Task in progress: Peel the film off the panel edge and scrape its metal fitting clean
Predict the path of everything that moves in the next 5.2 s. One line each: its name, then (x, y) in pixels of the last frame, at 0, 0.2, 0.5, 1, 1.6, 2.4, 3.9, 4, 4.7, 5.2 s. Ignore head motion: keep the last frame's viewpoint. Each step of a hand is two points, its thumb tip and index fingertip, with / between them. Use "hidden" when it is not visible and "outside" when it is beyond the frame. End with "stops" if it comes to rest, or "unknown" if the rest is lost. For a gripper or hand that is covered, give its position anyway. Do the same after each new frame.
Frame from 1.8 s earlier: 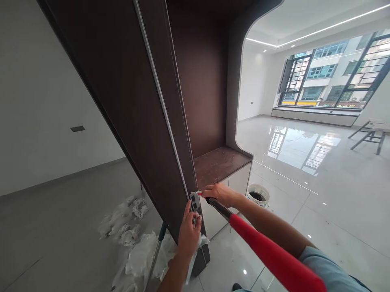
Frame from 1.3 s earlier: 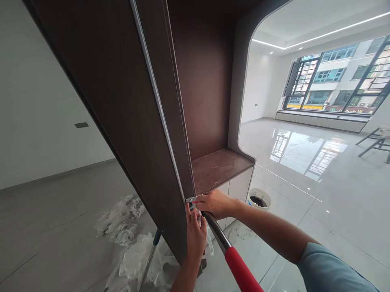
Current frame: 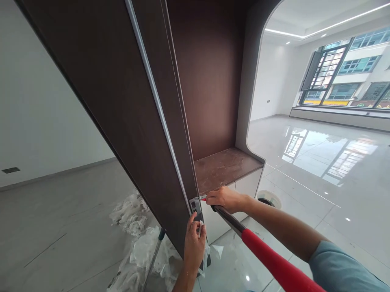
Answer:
long scraper with red grip: (241, 231) (240, 233) (240, 232) (244, 231) (240, 238) (241, 234) (236, 240) (241, 242) (238, 242) (233, 242)
strip of translucent protective film: (210, 251) (210, 252) (211, 251) (210, 250) (211, 250) (212, 252) (208, 257) (207, 257) (206, 260) (207, 260)
left hand: (204, 225)/(204, 227) (204, 225)/(203, 226) (204, 225)/(203, 226) (203, 226)/(201, 222) (204, 226)/(202, 224) (205, 226)/(202, 220) (199, 224)/(192, 217) (200, 223)/(196, 217) (200, 225)/(200, 223) (201, 226)/(201, 225)

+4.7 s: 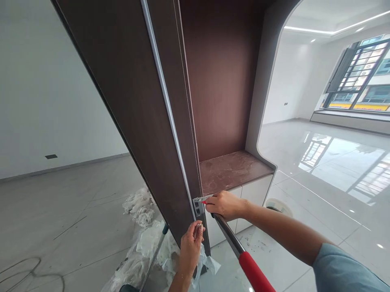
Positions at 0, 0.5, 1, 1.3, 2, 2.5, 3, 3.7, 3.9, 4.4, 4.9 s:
long scraper with red grip: (238, 248) (233, 247) (234, 245) (237, 242) (236, 244) (238, 244) (236, 243) (231, 246) (229, 243) (230, 244) (228, 241)

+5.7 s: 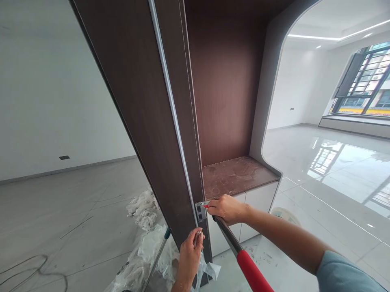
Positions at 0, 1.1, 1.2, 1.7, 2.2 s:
long scraper with red grip: (236, 247) (240, 248) (242, 251) (241, 248) (263, 232)
left hand: (202, 233)/(202, 230) (206, 233)/(206, 231) (205, 233)/(205, 232) (199, 223)/(198, 218) (201, 204)/(198, 202)
right hand: (214, 216)/(213, 215) (215, 216)/(216, 215) (214, 217)/(214, 216) (222, 213)/(220, 212) (237, 210)/(235, 211)

